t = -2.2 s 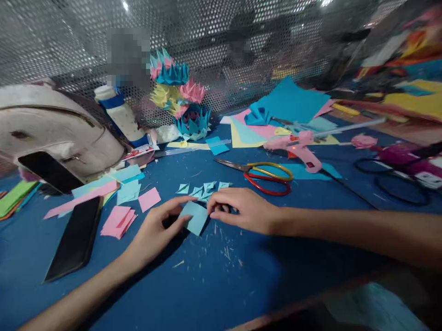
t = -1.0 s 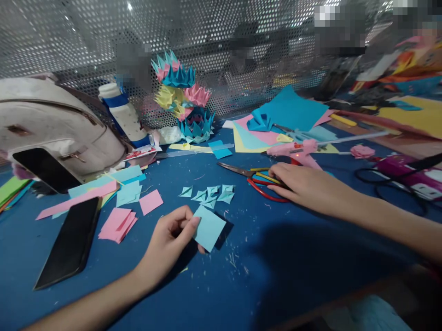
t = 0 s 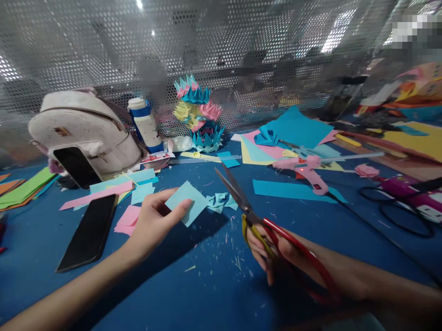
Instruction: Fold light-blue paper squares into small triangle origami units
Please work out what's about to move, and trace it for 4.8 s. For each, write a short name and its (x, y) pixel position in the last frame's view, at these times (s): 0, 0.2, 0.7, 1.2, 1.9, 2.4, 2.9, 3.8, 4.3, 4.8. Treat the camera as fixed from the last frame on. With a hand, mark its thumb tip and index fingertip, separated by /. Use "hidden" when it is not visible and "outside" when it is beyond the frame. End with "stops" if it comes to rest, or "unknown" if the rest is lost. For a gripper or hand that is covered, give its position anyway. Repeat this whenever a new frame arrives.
light-blue paper square: (188, 202) (189, 206) (190, 210) (192, 213) (193, 214) (194, 215) (202, 226) (206, 224) (194, 208) (192, 213)
scissors with red and yellow handles: (265, 234) (265, 251) (260, 255) (259, 254) (258, 254) (257, 252) (256, 252) (259, 244) (272, 238) (262, 259)
left hand: (192, 199)/(183, 215) (194, 201)/(189, 216) (195, 205)/(192, 220) (199, 209)/(193, 227) (198, 208)/(193, 227) (198, 208)/(187, 229) (208, 218)/(192, 243) (212, 217)/(199, 230) (203, 206)/(201, 210) (203, 211)/(196, 219)
right hand: (273, 238)/(265, 263) (264, 268)/(277, 277) (262, 274)/(265, 283) (260, 268)/(257, 282) (252, 269)/(262, 282) (249, 262)/(257, 278) (247, 265)/(248, 279) (249, 255)/(257, 265) (279, 247)/(271, 268) (257, 275)/(277, 289)

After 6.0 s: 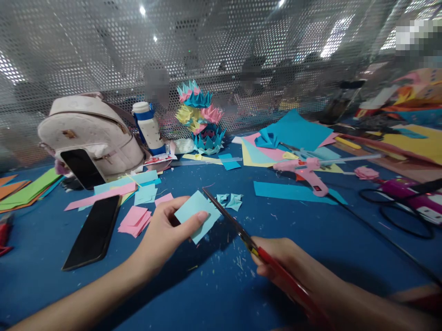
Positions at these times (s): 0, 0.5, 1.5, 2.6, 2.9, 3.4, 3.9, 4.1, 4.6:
light-blue paper square: (198, 216) (217, 244) (228, 250) (229, 247) (229, 248) (229, 247) stops
scissors with red and yellow handles: (260, 253) (250, 186) (239, 182) stops
left hand: (208, 211)/(201, 221) (225, 251)/(221, 237) (219, 241)/(225, 243) (208, 271)/(225, 264) (211, 276)/(225, 264) (213, 273)/(227, 263) (206, 246)/(218, 252) (204, 241)/(220, 242) (208, 247)/(215, 259)
right hand: (250, 263)/(269, 279) (255, 187)/(263, 185) (232, 236)/(230, 241) (242, 236)/(235, 246) (243, 237)/(235, 247) (240, 238)/(235, 244) (238, 249)/(231, 248) stops

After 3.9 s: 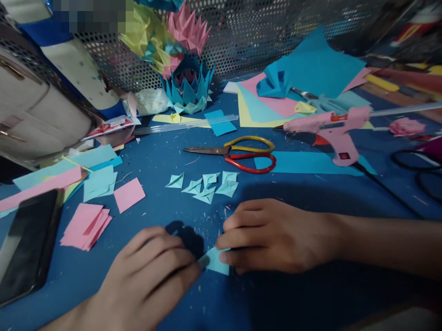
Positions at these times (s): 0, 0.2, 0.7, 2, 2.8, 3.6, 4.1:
left hand: (183, 278)/(204, 269) (179, 271)/(207, 254) (183, 293)/(200, 278) (208, 263)/(205, 246) (205, 240)/(205, 242) (203, 235)/(201, 246) (199, 265)/(217, 261)
right hand: (234, 267)/(224, 260) (235, 268)/(225, 261) (235, 268)/(225, 261) (224, 283)/(222, 242) (227, 245)/(228, 241) (228, 237)/(223, 237) (241, 255)/(224, 255)

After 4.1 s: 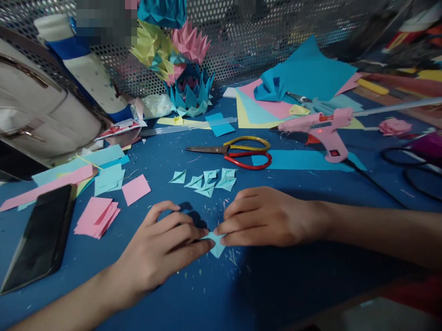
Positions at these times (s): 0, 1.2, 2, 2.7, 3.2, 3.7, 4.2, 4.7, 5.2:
left hand: (200, 246)/(216, 245) (197, 269)/(219, 253) (212, 306)/(226, 267) (184, 237)/(199, 237) (204, 229)/(195, 241) (199, 227)/(205, 232) (194, 254)/(207, 239) (196, 257)/(207, 244) (199, 265)/(212, 247)
right hand: (237, 237)/(222, 240) (232, 242)/(220, 234) (229, 253)/(210, 233) (217, 248)/(217, 232) (221, 231)/(239, 234) (219, 239)/(222, 232) (226, 260)/(217, 246) (227, 256)/(219, 244) (230, 265)/(218, 248)

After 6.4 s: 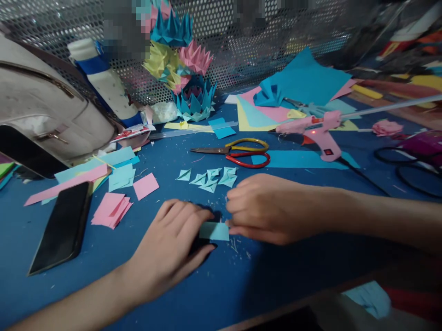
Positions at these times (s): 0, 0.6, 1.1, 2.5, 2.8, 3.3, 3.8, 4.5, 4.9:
light-blue paper square: (215, 232) (208, 224) (211, 224) (211, 227) (213, 229) stops
left hand: (213, 241)/(215, 221) (211, 226)/(212, 218) (212, 223)/(211, 218) (199, 214)/(201, 221) (194, 231)/(209, 226) (190, 241)/(207, 234) (189, 239)/(207, 231) (193, 235)/(207, 226) (197, 253)/(211, 235)
right hand: (231, 233)/(252, 228) (218, 232)/(224, 227) (220, 224)/(225, 224) (217, 222)/(224, 217) (223, 233)/(212, 225) (228, 236)/(214, 230) (226, 235)/(213, 228) (224, 239)/(212, 225) (224, 238)/(215, 226)

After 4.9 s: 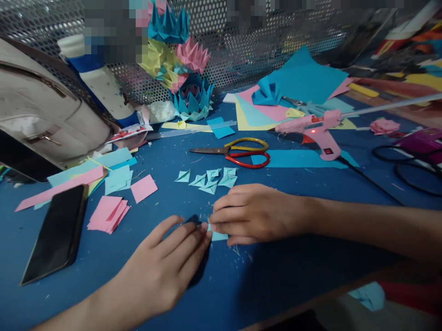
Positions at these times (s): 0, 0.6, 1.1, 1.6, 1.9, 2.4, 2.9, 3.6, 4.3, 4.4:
light-blue paper square: (217, 234) (214, 233) (212, 230) (205, 231) (217, 236) (222, 233) stops
left hand: (199, 258)/(212, 238) (194, 263)/(204, 239) (208, 228)/(212, 221) (195, 218)/(205, 229) (202, 227)/(209, 235) (204, 245)/(214, 239) (200, 250)/(216, 236) (200, 248)/(215, 235) (200, 247)/(217, 233) (203, 247)/(221, 229)
right hand: (225, 242)/(215, 229) (228, 241)/(234, 229) (219, 243)/(219, 221) (220, 222)/(217, 218) (217, 224)/(210, 210) (225, 218)/(216, 213) (226, 220)/(222, 223) (230, 219)/(220, 225) (228, 218)/(222, 225) (228, 225)/(222, 227)

